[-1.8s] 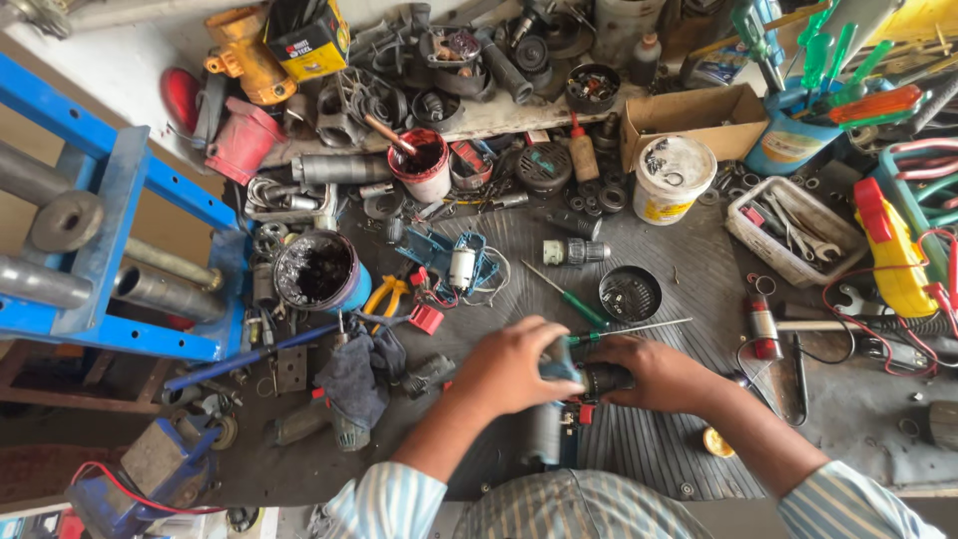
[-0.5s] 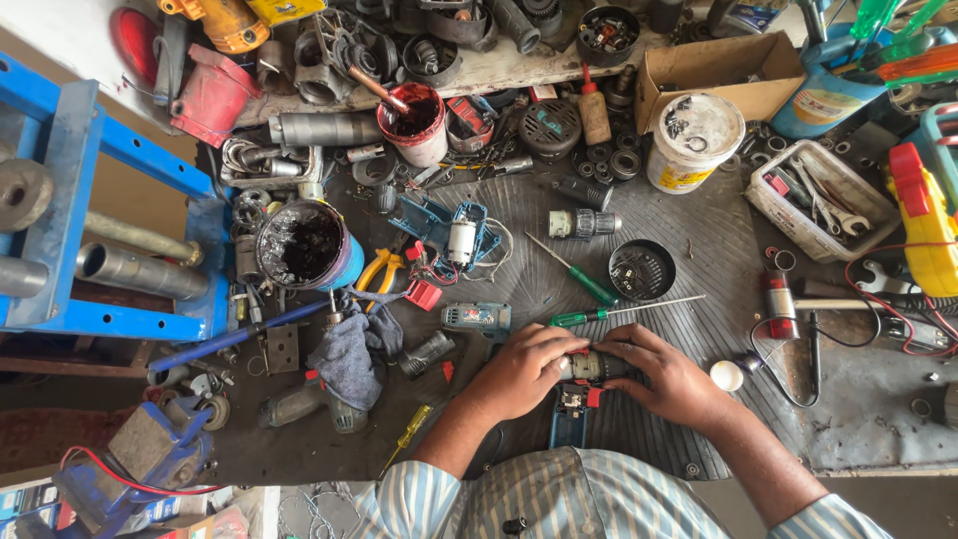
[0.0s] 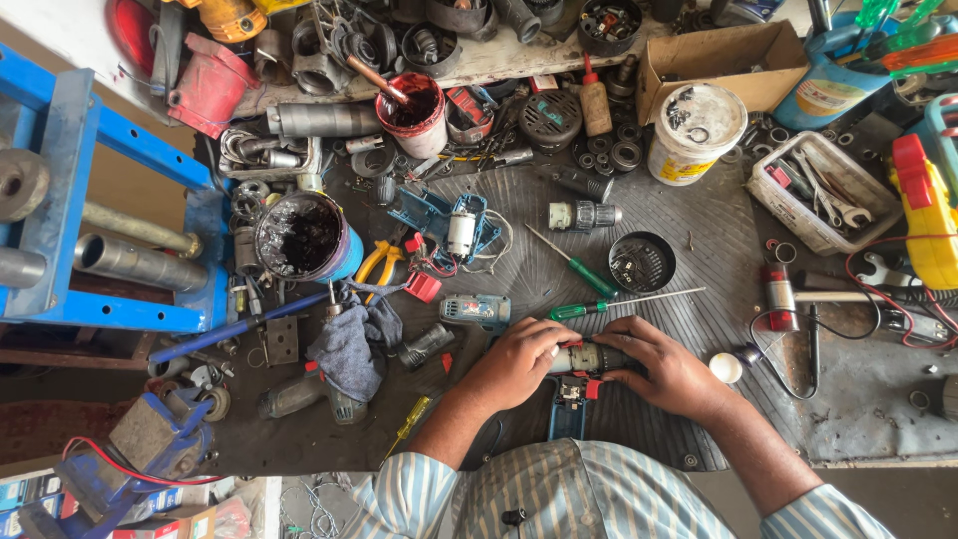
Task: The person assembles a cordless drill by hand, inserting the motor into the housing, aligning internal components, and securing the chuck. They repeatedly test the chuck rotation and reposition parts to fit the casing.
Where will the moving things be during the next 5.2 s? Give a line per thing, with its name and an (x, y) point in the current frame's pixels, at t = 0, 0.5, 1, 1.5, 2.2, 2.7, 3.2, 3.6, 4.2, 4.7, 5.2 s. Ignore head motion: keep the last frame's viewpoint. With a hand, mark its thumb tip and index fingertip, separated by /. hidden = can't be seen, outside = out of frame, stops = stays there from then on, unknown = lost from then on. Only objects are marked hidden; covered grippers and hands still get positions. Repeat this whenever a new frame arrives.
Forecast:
drill motor, gearbox and chuck assembly: (588, 358) (585, 356) (584, 355) (582, 355) (584, 354) (584, 354) (585, 352) (587, 351) (589, 341) (567, 324) (571, 322)
small red speed selector slider: hidden hidden (575, 339) (573, 339) (574, 338) (571, 338) (563, 321) (556, 307) (555, 282) stops
left hand: (554, 348)/(574, 336) (557, 350)/(577, 334) (559, 348)/(578, 331) (555, 343)/(575, 329) (555, 344)/(576, 329) (555, 348)/(573, 329) (561, 324)/(566, 314) (567, 341)/(563, 322) (566, 369)/(557, 330) (557, 353)/(548, 310) (559, 352)/(551, 314)
right hand: (606, 385)/(595, 337) (605, 382)/(593, 337) (604, 381)/(592, 335) (603, 381)/(591, 334) (604, 380)/(592, 334) (604, 380)/(591, 334) (606, 379)/(592, 333) (606, 379)/(596, 332) (612, 362)/(619, 309) (611, 316)/(607, 285) (613, 320)/(614, 271)

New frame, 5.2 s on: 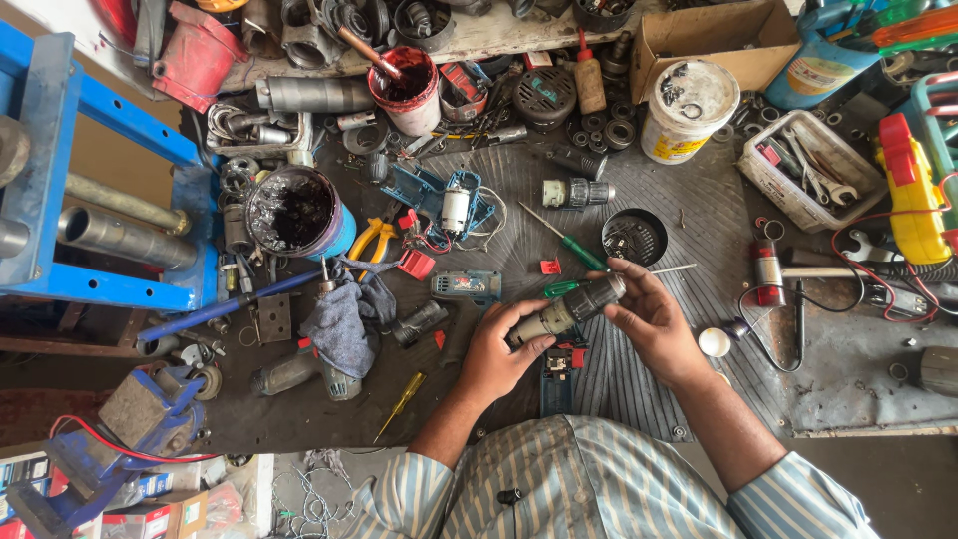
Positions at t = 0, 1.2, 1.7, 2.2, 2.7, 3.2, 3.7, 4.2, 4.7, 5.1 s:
drill motor, gearbox and chuck assembly: (566, 311) (581, 328) (578, 336) (572, 335) (573, 335) (583, 335) stops
left hand: (553, 341)/(545, 303) (568, 349)/(559, 320) (568, 361)/(557, 330) (564, 359)/(551, 330) (562, 354)/(554, 322) (569, 356)/(560, 327) (578, 355)/(567, 325) (578, 356)/(563, 323) (560, 360)/(562, 315) (572, 351)/(561, 325)
right hand: (608, 309)/(610, 259) (599, 335)/(610, 294) (613, 330)/(606, 295) (604, 332)/(614, 285) (582, 342)/(597, 287) (585, 352)/(604, 290) (588, 350)/(609, 290) (588, 349)/(608, 293) (587, 338)/(610, 285) (588, 340)/(613, 287)

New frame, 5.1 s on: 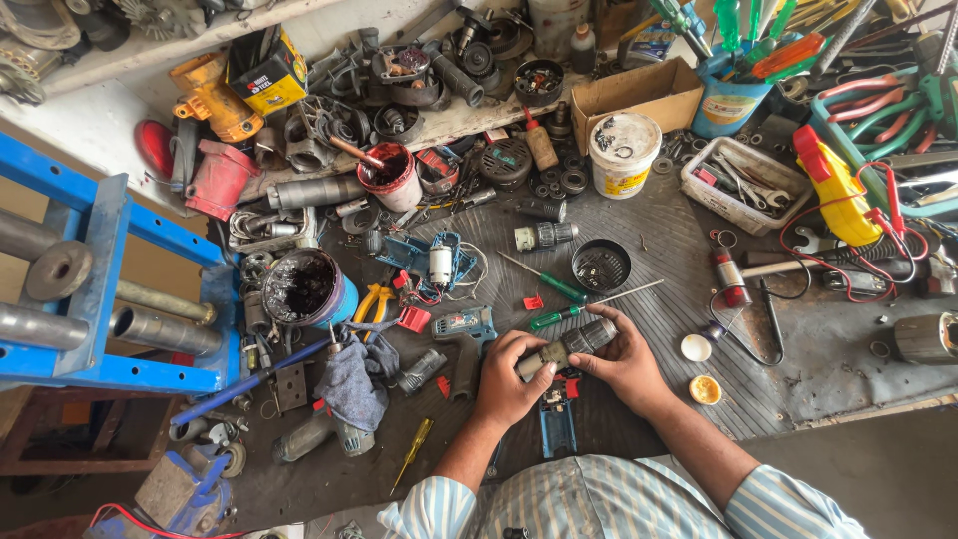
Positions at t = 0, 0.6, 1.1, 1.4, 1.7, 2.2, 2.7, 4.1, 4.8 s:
drill motor, gearbox and chuck assembly: (566, 347) (566, 351) (566, 351) (566, 350) (564, 351) (565, 354) (566, 356) (554, 368) (546, 359)
teal drill housing half with red trigger: (557, 413) (557, 413) (557, 413) (557, 413) (557, 413) (557, 413) (557, 413) (552, 414) (531, 393)
black drill battery pack: (422, 370) (422, 370) (422, 370) (422, 370) (422, 370) (422, 370) (422, 370) (435, 382) (518, 432)
left hand: (555, 366)/(543, 345) (558, 368)/(547, 348) (549, 360)/(548, 347) (559, 362)/(545, 347) (555, 368)/(546, 354) (550, 372)/(547, 353) (560, 393)/(544, 334) (446, 406)/(418, 381) (519, 454)/(506, 436)
right hand: (573, 358)/(588, 306) (574, 362)/(581, 313) (572, 361)/(578, 316) (574, 360)/(577, 315) (572, 363)/(576, 318) (573, 362)/(578, 317) (575, 362)/(587, 309) (570, 428)/(552, 403) (543, 408)/(541, 396)

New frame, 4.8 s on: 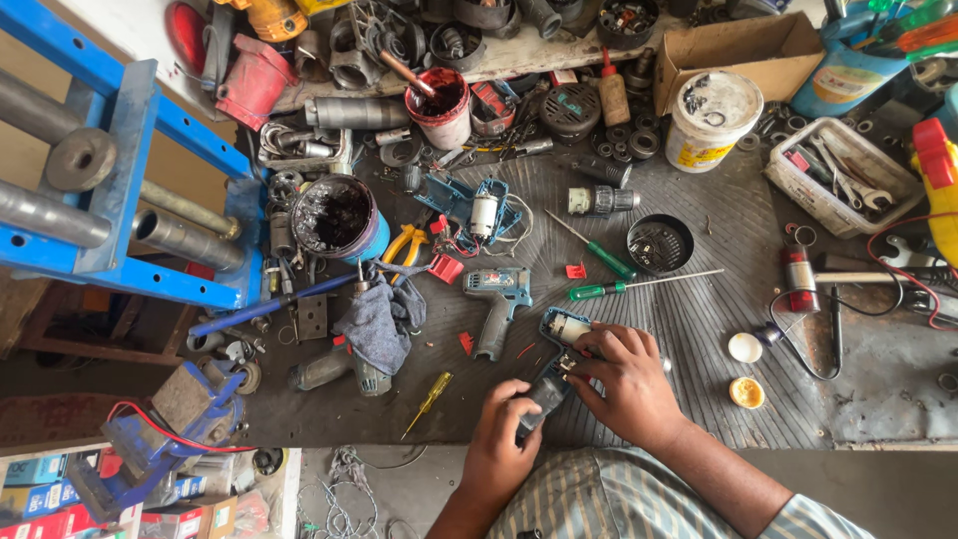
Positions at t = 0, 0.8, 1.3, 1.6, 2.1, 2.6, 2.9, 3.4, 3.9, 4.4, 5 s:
drill motor, gearbox and chuck assembly: (587, 335) (585, 336) (585, 339) (586, 339) (585, 338) (587, 340) (588, 342) (606, 346) stops
teal drill housing half with red trigger: (558, 364) (561, 366) (559, 372) (559, 371) (560, 369) (562, 369) (562, 368) (576, 370) (578, 369) (578, 370) (568, 374)
left hand: (540, 424)/(531, 405) (551, 421)/(544, 381) (554, 425)/(536, 396) (550, 417)/(534, 396) (554, 410)/(534, 391) (554, 408)/(530, 391) (557, 409)/(536, 390) (600, 393)/(560, 355) (592, 381)/(560, 363) (595, 380)/(561, 361) (562, 345)/(577, 315)
right hand: (575, 384)/(575, 372) (579, 387)/(582, 376) (578, 386)/(580, 374) (578, 387)/(578, 375) (576, 382)/(577, 372) (585, 379)/(576, 373) (592, 389)/(571, 379) (613, 382)/(620, 329) (610, 374)/(618, 332) (615, 381)/(619, 333) (615, 380)/(618, 333)

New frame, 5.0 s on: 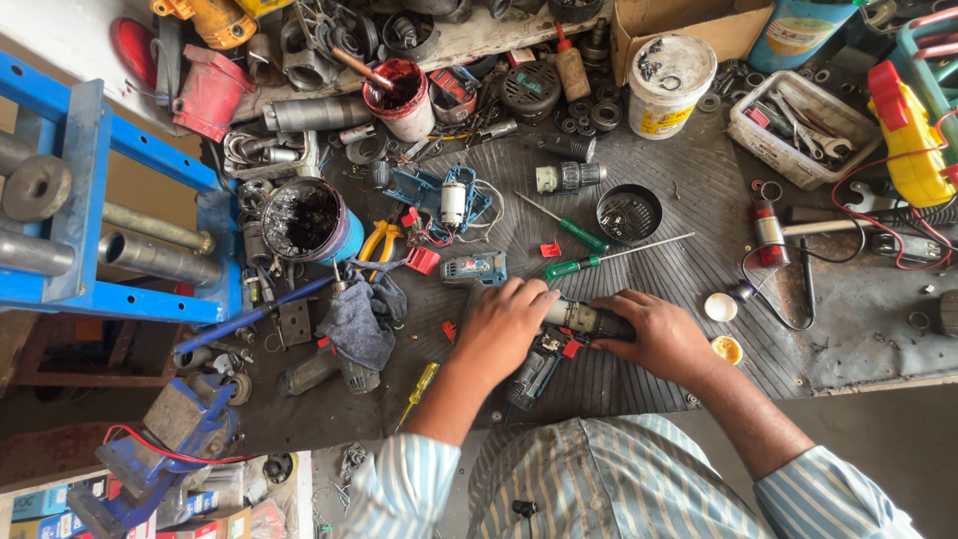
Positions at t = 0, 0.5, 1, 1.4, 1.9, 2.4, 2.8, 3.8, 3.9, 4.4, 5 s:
drill motor, gearbox and chuck assembly: (584, 319) (581, 313) (568, 323) (560, 330) (551, 310) (521, 265) (514, 266) (509, 283) (504, 282) stops
teal drill housing half with red trigger: (548, 349) (530, 352) (530, 352) (530, 352) (530, 352) (530, 352) (531, 338) (534, 335) (530, 334) (527, 339) (526, 347)
left hand: (540, 321)/(551, 290) (542, 330)/(548, 294) (540, 339)/(544, 304) (529, 339)/(539, 306) (537, 342)/(545, 269) (534, 288)/(521, 276) (533, 285)/(520, 276) (531, 294)/(513, 289) (527, 294)/(512, 288) stops
right hand: (595, 350)/(594, 304) (593, 343)/(594, 292) (570, 347)/(568, 309) (558, 355)/(563, 320) (559, 336)/(552, 276) (555, 336)/(560, 303) (547, 377)/(549, 320) (551, 348)/(533, 335) stops

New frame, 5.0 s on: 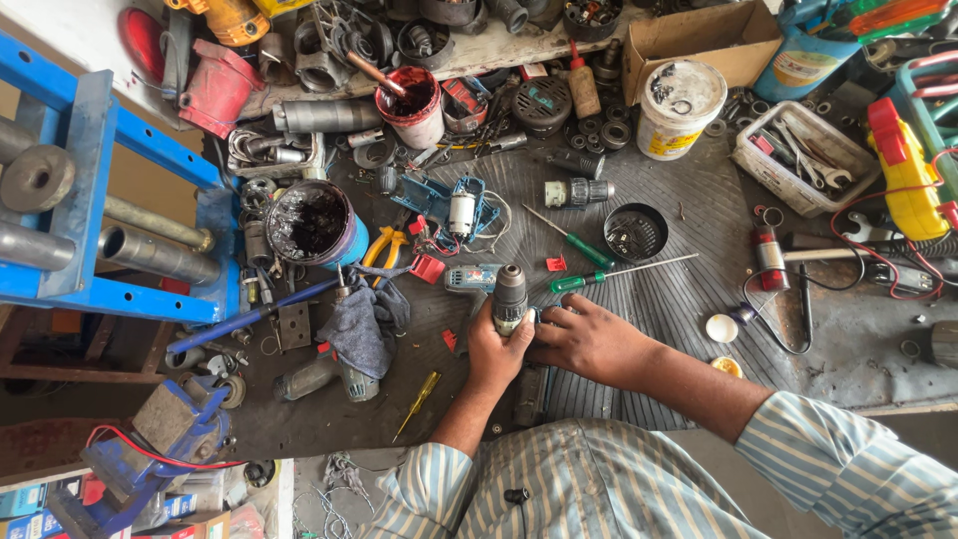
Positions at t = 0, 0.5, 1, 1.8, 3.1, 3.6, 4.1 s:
drill motor, gearbox and chuck assembly: (509, 301) (520, 303) (532, 300) (540, 301) (548, 308) stops
left hand: (532, 316)/(517, 307) (535, 325)/(519, 307) (535, 323)/(526, 293) (540, 325)/(529, 293) (538, 337)/(529, 292) stops
right hand: (557, 361)/(537, 357) (559, 363)/(540, 357) (560, 362)/(528, 359) (563, 360)/(544, 358) (553, 368)/(541, 359) (561, 365)/(553, 365) (561, 370)/(558, 366)

